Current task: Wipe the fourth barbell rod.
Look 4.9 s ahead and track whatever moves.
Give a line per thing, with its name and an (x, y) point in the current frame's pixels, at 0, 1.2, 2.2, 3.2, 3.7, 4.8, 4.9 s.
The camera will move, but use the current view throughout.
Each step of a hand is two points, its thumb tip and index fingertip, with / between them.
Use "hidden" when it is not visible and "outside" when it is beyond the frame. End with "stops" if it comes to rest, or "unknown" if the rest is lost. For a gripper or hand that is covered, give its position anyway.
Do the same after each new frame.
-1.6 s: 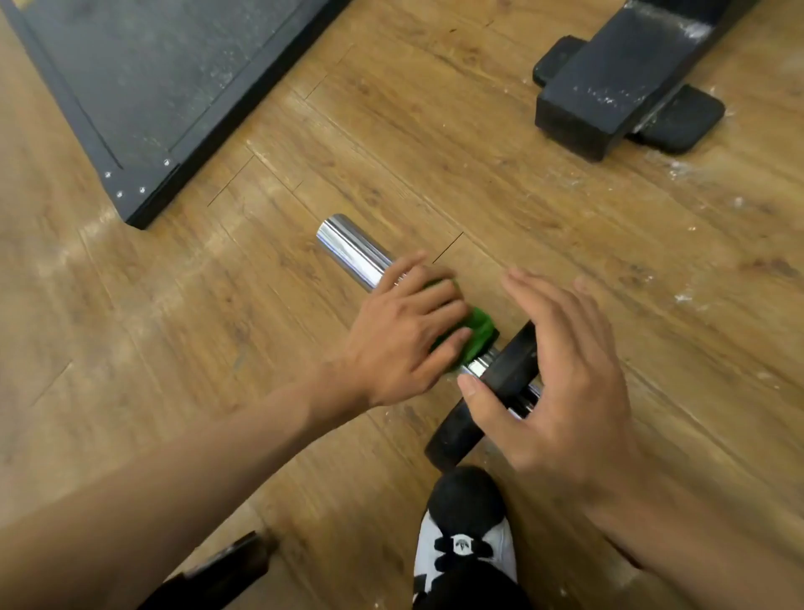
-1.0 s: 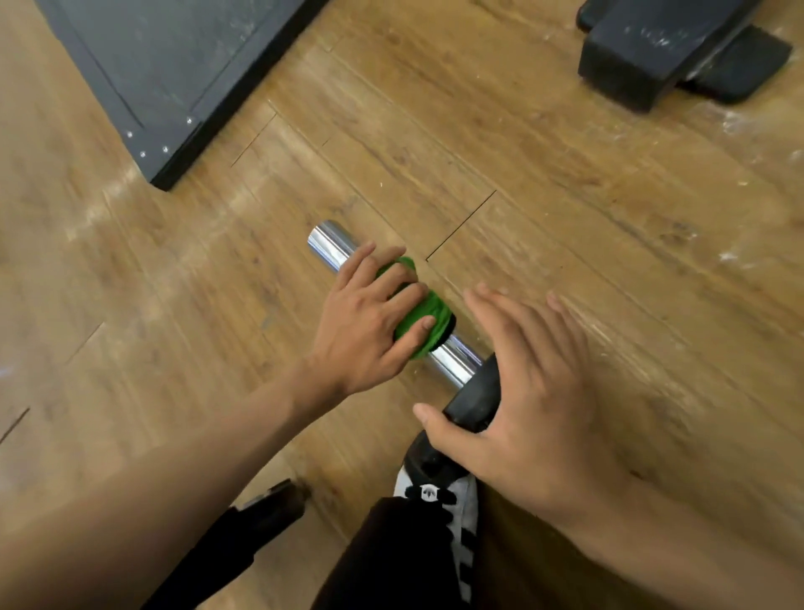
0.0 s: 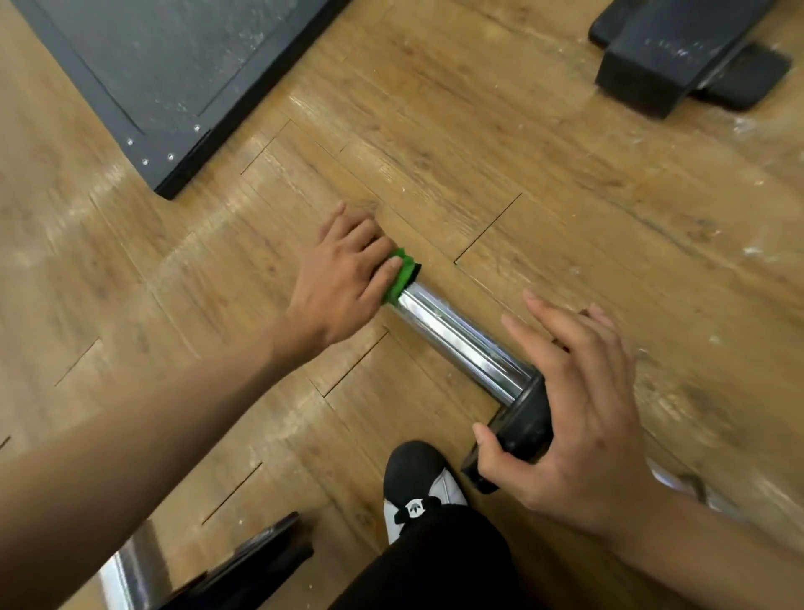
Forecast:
green towel with black trim: (397, 272) (503, 350) (373, 312) (423, 409) (410, 368) (407, 342) (352, 299)
left hand: (393, 253)/(383, 261) (511, 366)/(505, 344) (386, 325)/(370, 292) (435, 398)/(425, 363) (411, 377)/(407, 338) (403, 353)/(406, 318) (357, 305)/(356, 288)
right hand: (477, 416)/(507, 316) (492, 383)/(514, 295) (470, 429)/(455, 316) (431, 486)/(397, 359) (454, 448)/(427, 326) (478, 406)/(450, 295) (470, 401)/(445, 289)

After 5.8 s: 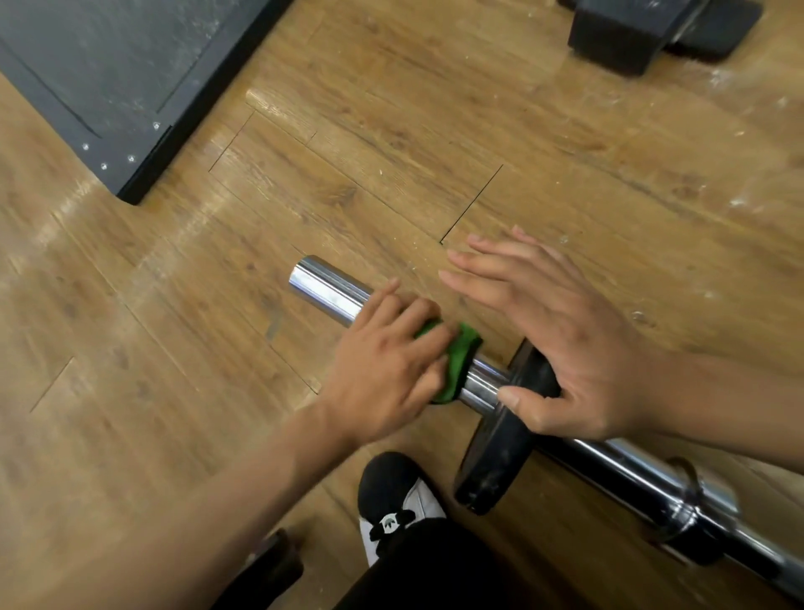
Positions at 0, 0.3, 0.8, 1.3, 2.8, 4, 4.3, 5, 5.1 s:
green towel with black trim: (450, 357) (410, 318) (405, 289) (424, 218) (626, 92) (399, 347) (497, 339) (465, 283) (409, 258)
left hand: (442, 351)/(440, 334) (408, 292)/(401, 290) (415, 254)/(392, 271) (424, 187)/(412, 198) (648, 77)/(609, 70) (409, 326)/(387, 330) (503, 347)/(492, 311) (479, 280)/(448, 248) (431, 250)/(397, 226)
right hand: (488, 377)/(443, 268) (489, 359)/(445, 257) (491, 348)/(457, 278) (544, 258)/(501, 195) (673, 9)/outside (474, 477)/(432, 409) (527, 361)/(491, 275) (577, 260)/(528, 188) (580, 246)/(532, 178)

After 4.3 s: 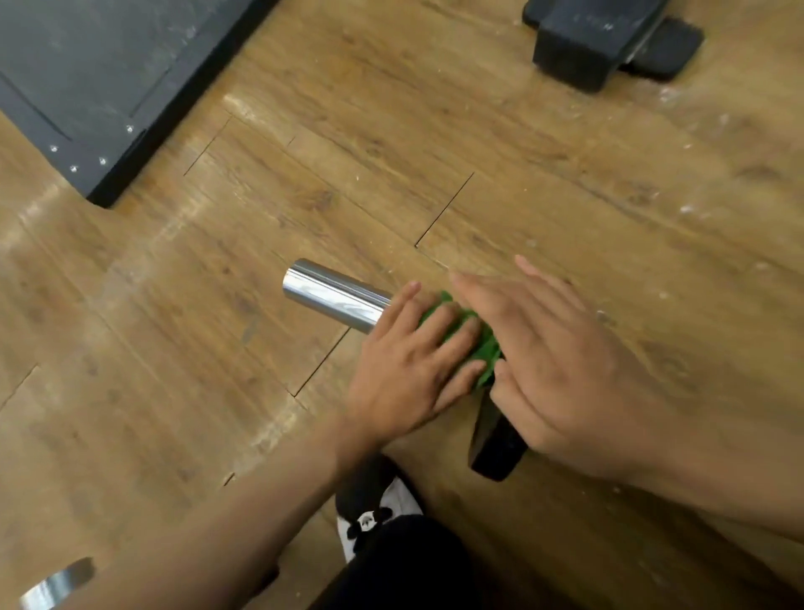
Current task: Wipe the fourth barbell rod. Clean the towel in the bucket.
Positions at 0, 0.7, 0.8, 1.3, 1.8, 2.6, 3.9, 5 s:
green towel with black trim: (467, 337) (437, 284) (383, 260) (503, 268) (481, 189) hidden hidden hidden
left hand: (472, 344)/(463, 311) (449, 280)/(421, 251) (403, 252)/(371, 230) (524, 265)/(496, 244) (505, 154)/(448, 183) unknown
right hand: (491, 354)/(457, 274) (536, 259)/(492, 193) (538, 246)/(495, 184) (556, 198)/(517, 155) (496, 167)/(514, 148) unknown

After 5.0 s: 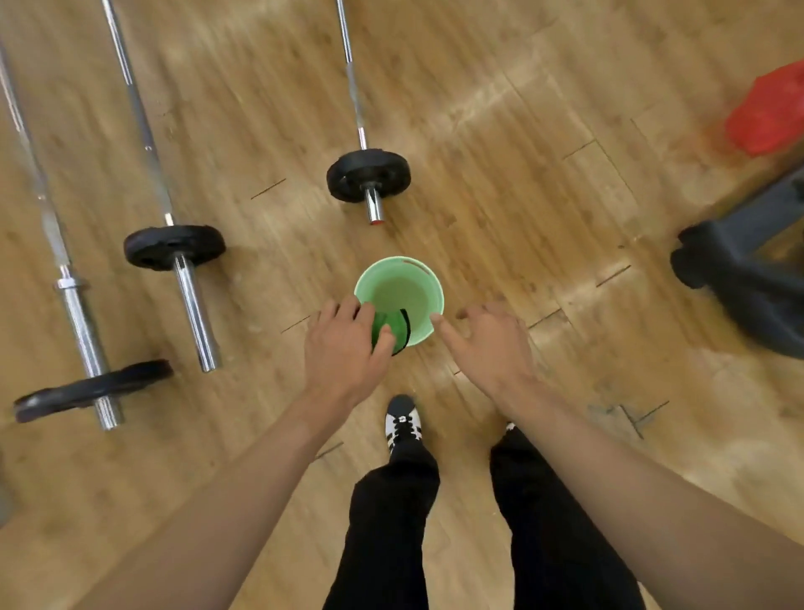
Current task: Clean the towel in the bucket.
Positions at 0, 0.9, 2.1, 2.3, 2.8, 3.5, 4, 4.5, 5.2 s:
green towel with black trim: (391, 330) (398, 307) (376, 282) (374, 296) (380, 284) (384, 263) (381, 269) (372, 273) (384, 273)
left hand: (379, 325)/(364, 332) (401, 319)/(391, 300) (365, 294)/(361, 299) (354, 286)/(349, 287) (351, 284)/(338, 295) (372, 288)/(334, 265) (352, 292)/(334, 280) (342, 291)/(341, 290) (372, 297)/(356, 277)
right hand: (434, 314)/(455, 320) (400, 295)/(397, 299) (387, 256)/(388, 259) (400, 288)/(387, 281) (396, 255)/(404, 261) (402, 234)/(397, 234) (405, 238)/(404, 235) (403, 247)/(395, 238) (400, 251)/(398, 238)

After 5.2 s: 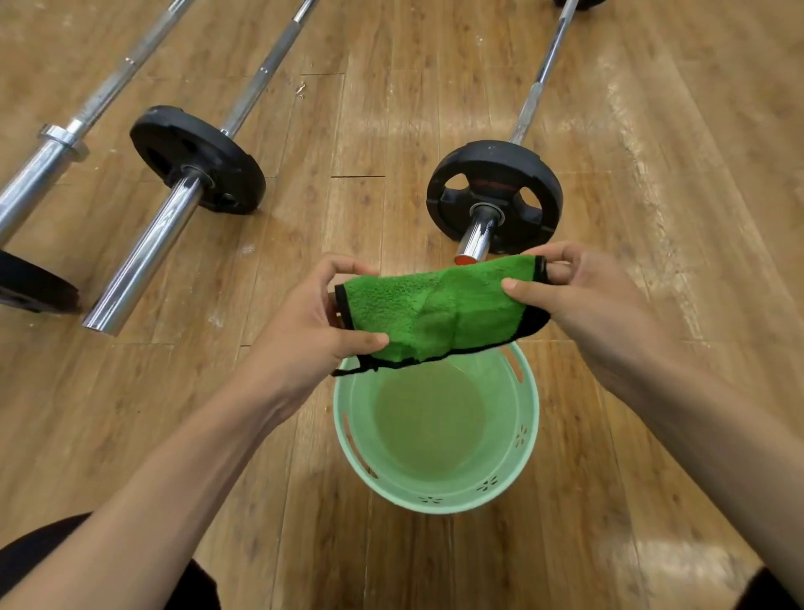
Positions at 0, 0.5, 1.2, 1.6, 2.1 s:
green towel with black trim: (440, 312) (430, 312) (513, 364) (520, 372) (523, 378)
left hand: (386, 344)/(378, 284) (413, 313)/(395, 299) (469, 365)/(461, 350) (492, 366)/(473, 343) (519, 376)/(507, 348)
right hand: (501, 284)/(509, 261) (468, 285)/(473, 270) (529, 339)/(514, 335) (538, 356)/(531, 351) (534, 344)/(519, 357)

